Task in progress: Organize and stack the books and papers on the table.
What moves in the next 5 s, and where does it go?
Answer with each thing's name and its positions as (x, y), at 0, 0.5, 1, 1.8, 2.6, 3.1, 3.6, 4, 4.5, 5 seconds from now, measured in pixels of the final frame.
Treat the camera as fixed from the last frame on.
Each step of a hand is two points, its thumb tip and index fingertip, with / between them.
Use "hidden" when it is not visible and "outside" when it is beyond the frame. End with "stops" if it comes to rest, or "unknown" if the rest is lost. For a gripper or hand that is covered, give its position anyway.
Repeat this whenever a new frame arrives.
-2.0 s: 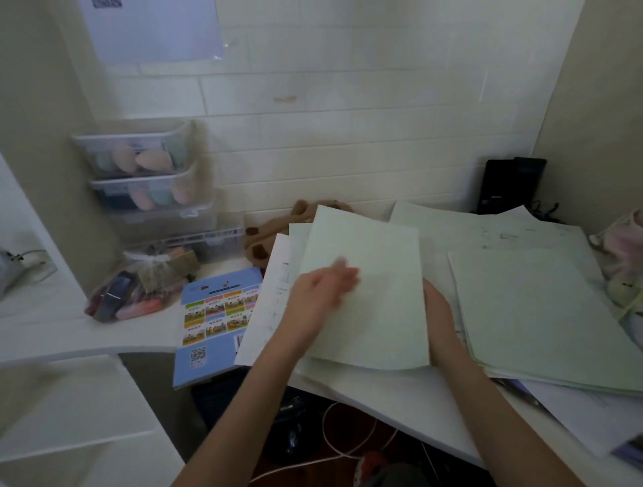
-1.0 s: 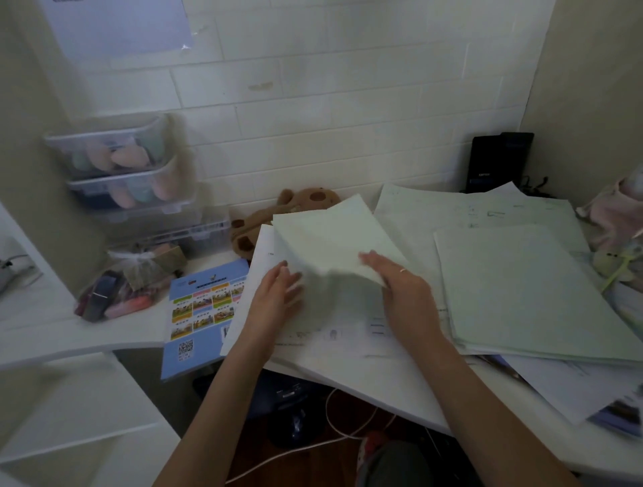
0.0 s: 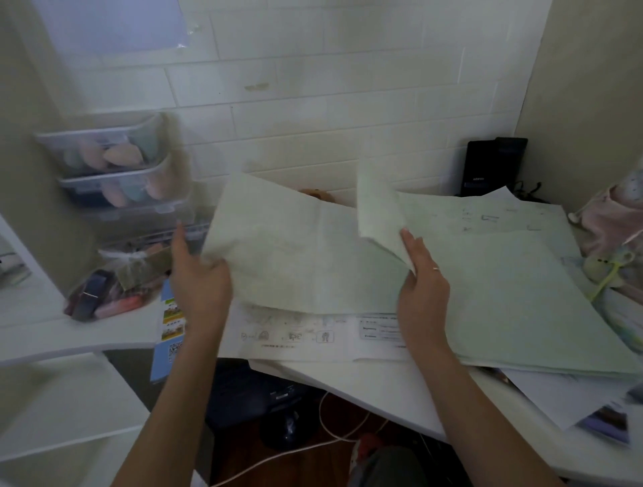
folded pale green sheet: (382, 216) (395, 206) (346, 252) (354, 215) (515, 311) (532, 230) (523, 244) (537, 299) stops
pale green sheet with writing inside: (311, 251) (329, 247) (324, 308) hidden hidden hidden hidden hidden hidden hidden
stack of pale green papers: (517, 301) (517, 301) (517, 301) (517, 301) (517, 301) (457, 168) (451, 191) hidden hidden hidden
white worksheet with pictures and handwriting: (337, 336) (337, 336) (337, 336) (337, 336) (337, 336) (337, 336) (337, 336) (355, 300) (348, 290) (351, 300)
left hand: (221, 255)/(178, 218) (306, 253)/(324, 256) (313, 269)/(303, 257) (317, 243)/(313, 233) (477, 280)/(466, 275) (494, 222)/(488, 218) (433, 277)/(436, 282) (274, 285)/(247, 274) (259, 263)/(253, 250) (288, 288)/(292, 287)
right hand: (417, 277)/(409, 227) (421, 273)/(421, 228) (377, 293)/(350, 253) (393, 235)/(413, 214) (592, 315)/(606, 300) (580, 234)/(599, 224) (565, 252)/(571, 244) (446, 282)/(461, 246) (262, 363)/(284, 286) (309, 313)/(295, 303)

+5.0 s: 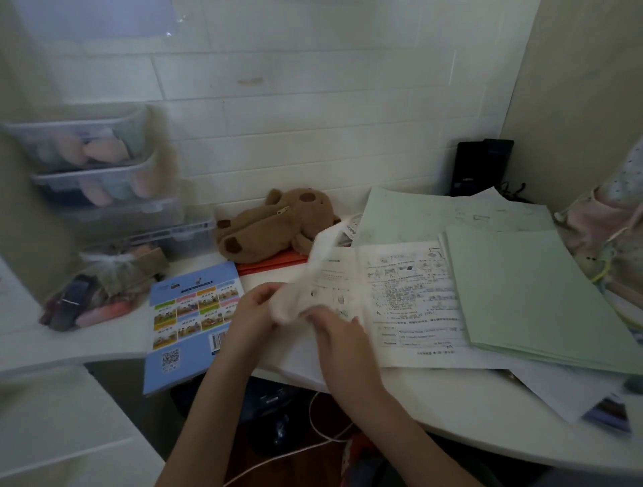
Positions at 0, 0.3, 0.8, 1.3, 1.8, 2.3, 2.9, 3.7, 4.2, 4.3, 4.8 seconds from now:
white worksheet with pictures and handwriting: (362, 301) (361, 244) (329, 285) (435, 240) (529, 251) (541, 274) (568, 188) (318, 273) (325, 283) (326, 284) (341, 334)
pale green sheet with handwriting and sketches: (442, 216) (442, 216) (442, 216) (442, 216) (442, 216) (442, 216) (442, 216) (442, 216) (478, 235) (481, 237) (436, 186)
left hand: (290, 290)/(296, 289) (331, 273)/(360, 295) (310, 289)/(286, 271) (306, 252)/(325, 255) (450, 274)/(451, 277) (482, 275)/(468, 284) (455, 229)/(447, 209) (292, 278)/(284, 273) (300, 288)/(271, 245) (300, 288)/(271, 251) (338, 259)/(314, 236)
right hand: (314, 316)/(300, 306) (374, 278)/(374, 257) (395, 301)/(453, 261) (461, 253)/(452, 249) (531, 312)/(495, 270) (498, 307)/(500, 286) (548, 222)/(552, 200) (427, 274)/(457, 229) (422, 261)/(429, 264) (450, 256)/(441, 258) (417, 226)/(411, 219)

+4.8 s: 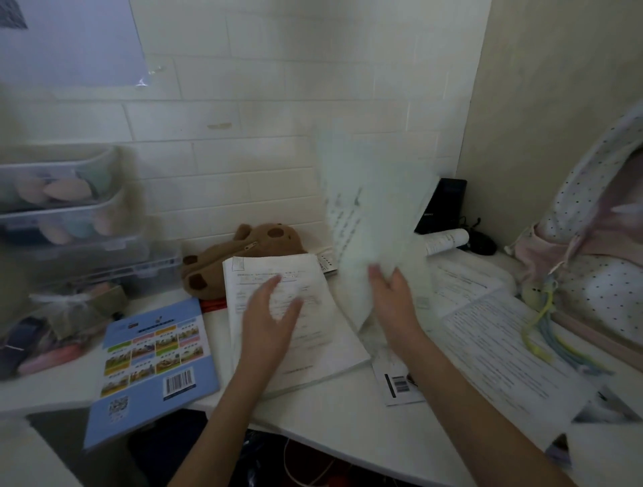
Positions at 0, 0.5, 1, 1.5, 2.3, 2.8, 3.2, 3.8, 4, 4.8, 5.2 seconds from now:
pale green sheet with handwriting and sketches: (377, 231) (333, 273) (299, 263) (293, 264) (277, 325) (232, 298) stops
white printed text sheet: (487, 331) (487, 331) (487, 331) (487, 331) (487, 331) (482, 333) (477, 314) (363, 300) (342, 287) (283, 322) (295, 316)
left hand: (298, 296)/(276, 273) (301, 287)/(306, 285) (283, 271)/(279, 243) (267, 280)/(262, 265) (254, 311)/(229, 287) (249, 309)/(215, 284) (272, 288)/(275, 277) (318, 291)/(330, 281) (288, 285)/(305, 291) (242, 314)/(233, 303) (310, 263)/(301, 240)
right hand: (373, 263)/(368, 255) (330, 335)/(320, 318) (332, 262)/(345, 240) (336, 270)/(332, 260) (326, 313)/(331, 288) (408, 311)/(428, 295) (428, 303)/(443, 272) (410, 323)/(439, 307) (386, 296)/(401, 289) (331, 321)/(331, 297) (388, 311)/(419, 285)

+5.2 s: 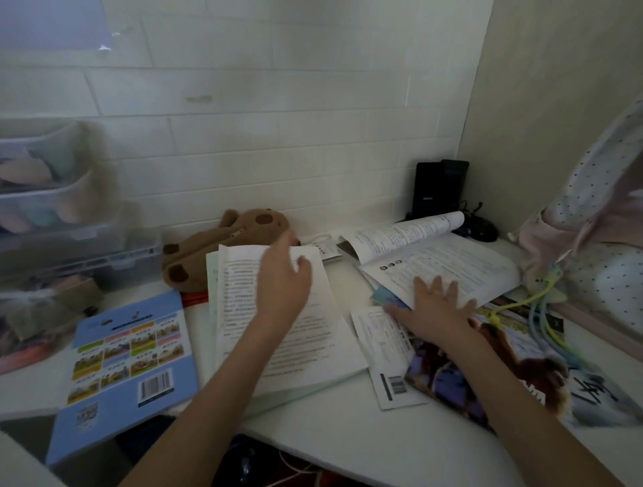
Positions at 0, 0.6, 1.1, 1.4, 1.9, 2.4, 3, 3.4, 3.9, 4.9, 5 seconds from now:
white printed text sheet: (286, 321) (286, 321) (286, 321) (286, 321) (286, 321) (286, 321) (275, 403) hidden hidden hidden hidden
curled white printed sheet: (427, 256) (440, 253) (433, 259) (430, 259) (369, 254) (282, 323) (276, 323) (283, 277) (271, 284) (286, 264) (287, 264)
left hand: (300, 253)/(290, 227) (373, 252)/(358, 249) (386, 278)/(369, 254) (379, 270)/(363, 245) (318, 274)/(312, 225) (241, 344)/(226, 289) (242, 291)/(236, 296) (241, 244)/(245, 238) (245, 280)/(231, 262) (262, 311)/(256, 300) (264, 319)/(259, 307)
right hand: (385, 303)/(418, 274) (394, 296)/(405, 284) (435, 264)/(433, 261) (466, 264)/(486, 274) (401, 276)/(406, 250) (329, 320)/(330, 296) (323, 330)/(316, 307) (330, 269)/(344, 247) (312, 279)/(299, 257) (322, 301)/(322, 291) (323, 305)/(321, 298)

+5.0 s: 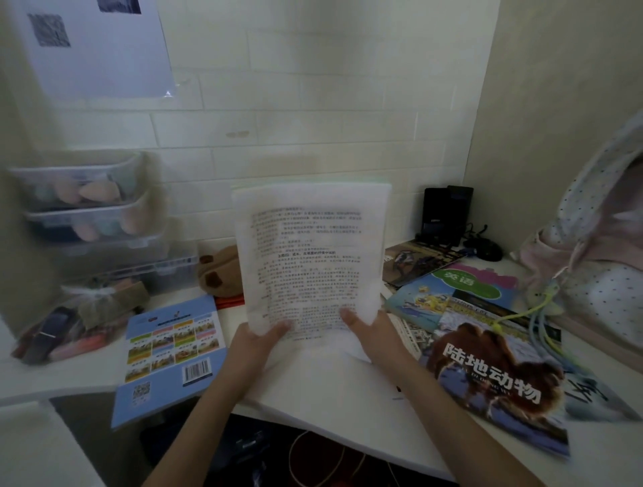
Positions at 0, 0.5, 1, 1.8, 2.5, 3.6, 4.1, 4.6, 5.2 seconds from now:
curled white printed sheet: (311, 269) (310, 367) (301, 358) (293, 337) stops
book with camel cover: (494, 370) (494, 370) (494, 370) (494, 370) (481, 358) (463, 285) (469, 287) (494, 256) (518, 190)
brown book with woodpecker cover: (412, 261) (412, 261) (412, 261) (412, 261) (412, 261) (395, 254) (436, 205) (460, 288) (492, 251)
left hand: (290, 317)/(286, 306) (270, 356)/(263, 362) (267, 322)/(236, 279) (315, 323)/(307, 292) (461, 330)/(443, 333) (408, 269)/(398, 259) (420, 208)/(413, 214) (527, 318)/(502, 318) (459, 249)/(460, 239)
right hand: (340, 307)/(339, 301) (352, 364)/(360, 363) (319, 329)/(342, 283) (401, 314)/(413, 287) (472, 338)/(497, 309) (501, 283)/(499, 287) (507, 284)/(508, 288) (488, 296)/(483, 293) (499, 259)/(513, 257)

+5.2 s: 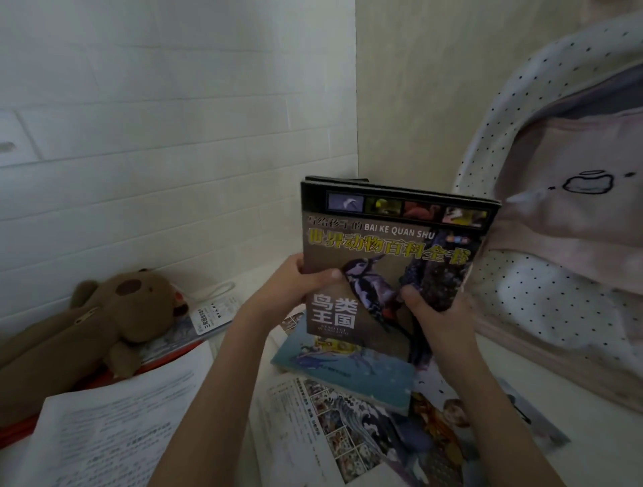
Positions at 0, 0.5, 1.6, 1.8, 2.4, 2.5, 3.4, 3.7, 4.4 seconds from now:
book with camel cover: (402, 188) (391, 178) hidden hidden hidden hidden hidden hidden hidden
brown book with woodpecker cover: (387, 273) (375, 280) (304, 377) (307, 369) (265, 390) (258, 375) (174, 360) (137, 378) (230, 362)
blue and pink English textbook: (347, 363) (347, 363) (347, 363) (347, 363) (347, 363) (347, 363) (359, 322) (357, 328) (367, 322)
left hand: (346, 279)/(349, 259) (356, 278)/(347, 279) outside outside (227, 365)/(228, 360) (209, 361)/(211, 354) (158, 365)/(185, 369) (154, 379)/(167, 381) (175, 354)/(172, 346)
right hand: (398, 280)/(415, 269) (397, 283)/(401, 280) (318, 355)/(340, 341) (331, 349)/(340, 335) (331, 323)/(313, 333) (330, 341)/(322, 330) (395, 364)/(359, 333) (371, 374)/(370, 363) (357, 379)/(360, 382)

